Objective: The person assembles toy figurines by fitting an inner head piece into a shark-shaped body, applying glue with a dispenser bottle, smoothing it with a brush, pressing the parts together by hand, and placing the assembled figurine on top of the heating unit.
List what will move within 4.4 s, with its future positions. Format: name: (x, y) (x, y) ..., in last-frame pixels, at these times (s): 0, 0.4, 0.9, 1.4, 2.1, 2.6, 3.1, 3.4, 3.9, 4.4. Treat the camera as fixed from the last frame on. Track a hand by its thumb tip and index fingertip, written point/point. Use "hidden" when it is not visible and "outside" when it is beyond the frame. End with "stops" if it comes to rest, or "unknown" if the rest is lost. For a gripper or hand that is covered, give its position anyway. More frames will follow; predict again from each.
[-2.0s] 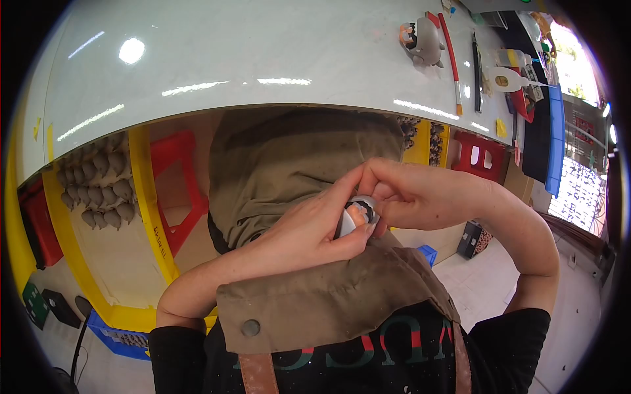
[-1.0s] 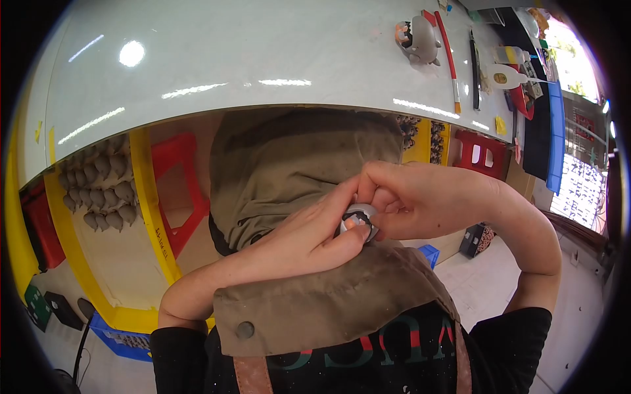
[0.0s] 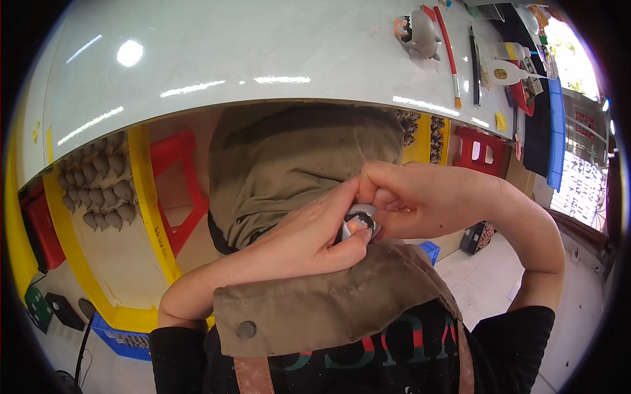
gray shark figurine: (360, 220) (355, 218) (347, 220) (339, 192) (340, 194) (333, 178) (346, 178) (343, 180) (342, 175) (341, 174)
left hand: (366, 230)/(364, 201) (369, 230)/(368, 196) (361, 245)/(361, 205) (344, 211)/(338, 166) (343, 211)/(340, 158) (330, 184)/(330, 145) (334, 165)/(343, 151) (333, 174)/(338, 154) (330, 168)/(342, 150) (326, 162)/(342, 148)
right hand: (385, 223)/(383, 206) (384, 222)/(381, 202) (373, 224)/(362, 198) (346, 220)/(344, 170) (346, 218)/(350, 176) (333, 198)/(348, 164) (335, 196)/(361, 164) (334, 200)/(359, 167) (335, 197)/(359, 164) (330, 197)/(354, 164)

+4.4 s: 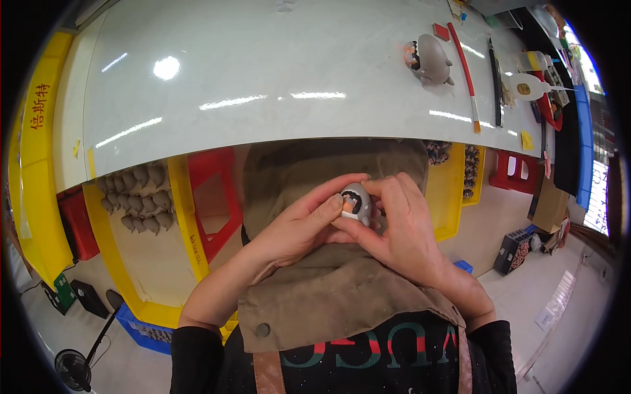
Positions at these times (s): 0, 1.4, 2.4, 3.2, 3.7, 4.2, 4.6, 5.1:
gray shark figurine: (356, 203) (363, 220) (357, 211) (354, 216) (374, 202) (369, 199) (361, 197) (364, 208)
white needle-tip glue bottle: (527, 88) (527, 88) (527, 88) (527, 88) (527, 88) (541, 96) (540, 189) (489, 220)
left hand: (340, 192)/(361, 176) (361, 230)/(366, 189) (354, 218)/(365, 193) (343, 210)/(363, 194) (369, 202)/(388, 177) (382, 222)/(387, 177) (377, 224)/(381, 167) (378, 236)/(386, 179)
right hand: (345, 224)/(368, 194) (373, 232)/(368, 204) (367, 220)/(364, 206) (374, 223)/(362, 202) (539, 129)/(550, 126) (533, 93)/(533, 85) (530, 201)/(532, 164) (486, 244)/(487, 204)

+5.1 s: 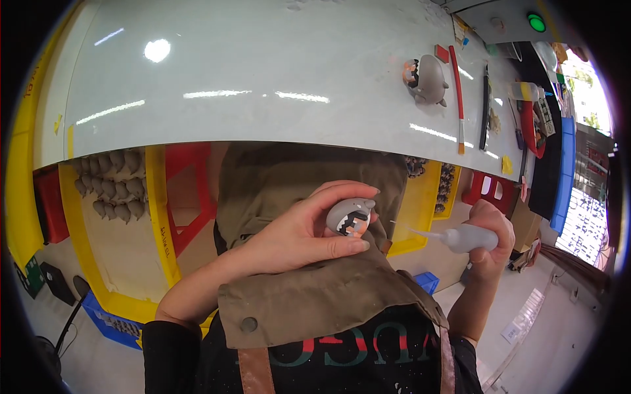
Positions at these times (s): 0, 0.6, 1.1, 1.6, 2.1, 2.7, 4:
white needle-tip glue bottle: (468, 238) (455, 235) (453, 235) (452, 238) (453, 241) (453, 242) (516, 132)
left hand: (361, 247)/(373, 191) (360, 252)/(376, 200) (360, 253)/(377, 202) (361, 254)/(378, 203) (359, 255)/(378, 203) (360, 255)/(379, 204) (373, 235)/(375, 200)
right hand: (465, 261)/(468, 224) (437, 261)/(460, 225) (436, 260)/(459, 224) (435, 263)/(461, 227) (435, 267)/(462, 229) (434, 269)/(463, 233) (519, 138)/(531, 133)

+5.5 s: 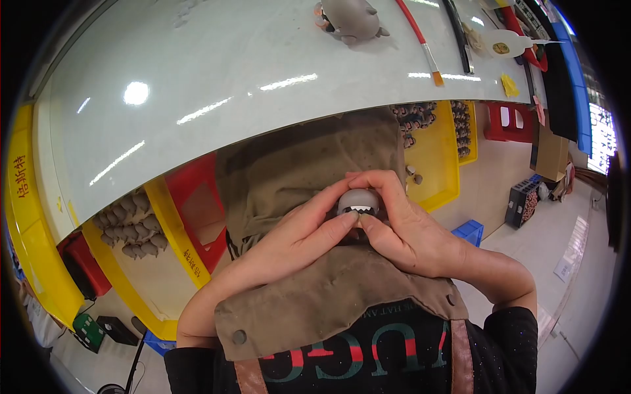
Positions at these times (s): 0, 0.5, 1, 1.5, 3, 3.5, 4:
gray shark figurine: (358, 204) (358, 204) (347, 195) stops
left hand: (352, 218)/(359, 183) (350, 218)/(356, 186) (341, 206)/(346, 180) stops
right hand: (367, 221)/(360, 183) (364, 218)/(358, 186) (353, 205)/(344, 180) (356, 210)/(345, 182) (360, 206)/(343, 186) stops

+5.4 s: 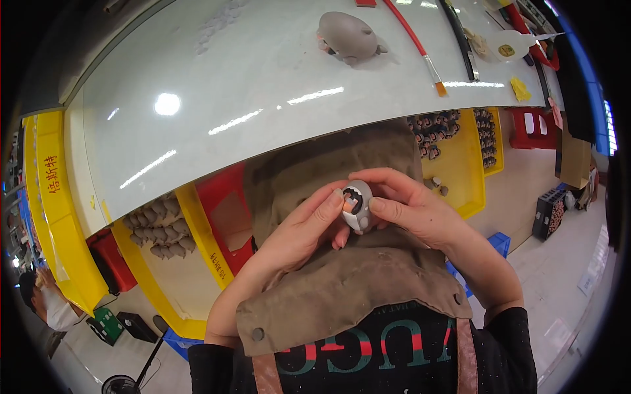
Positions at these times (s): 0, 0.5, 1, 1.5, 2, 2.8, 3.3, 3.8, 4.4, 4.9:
left hand: (336, 190)/(357, 185) (341, 191)/(362, 194) (344, 185)/(372, 201) (348, 191)/(369, 194) (359, 217)/(372, 196) (356, 221)/(372, 184) (351, 221)/(367, 186) (356, 226)/(372, 187) (350, 213)/(369, 181) (346, 229)/(366, 186)
right hand: (374, 201)/(354, 178) (373, 209)/(356, 180) (377, 211)/(364, 181) (383, 201)/(366, 179) (381, 197)/(367, 183) (369, 228)/(364, 188) (368, 230)/(365, 192) (378, 230)/(379, 191) (367, 223)/(367, 194) (362, 229)/(365, 204)

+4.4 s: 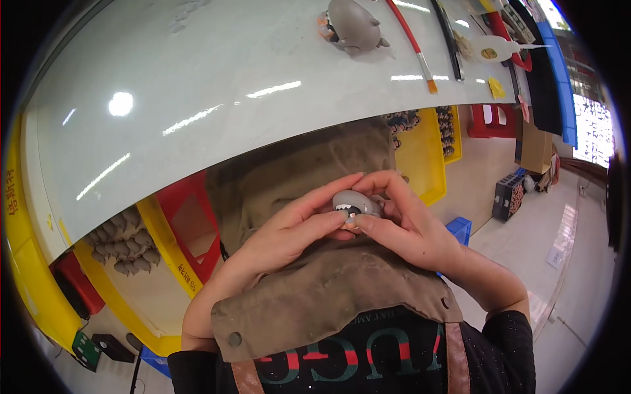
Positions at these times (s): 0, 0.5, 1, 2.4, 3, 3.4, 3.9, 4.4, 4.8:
gray shark figurine: (355, 207) (352, 214) (354, 215) (347, 172) stops
left hand: (342, 213)/(355, 178) (338, 229)/(352, 183) (341, 230)/(357, 187) (342, 170)/(346, 153) stops
right hand: (361, 222)/(357, 191) (357, 228)/(353, 202) (359, 228)/(357, 204) (351, 171)/(346, 164) (350, 167)/(346, 161) (349, 170)/(343, 162) (347, 170)/(343, 162) (355, 171)/(350, 164) (354, 170)/(350, 164)

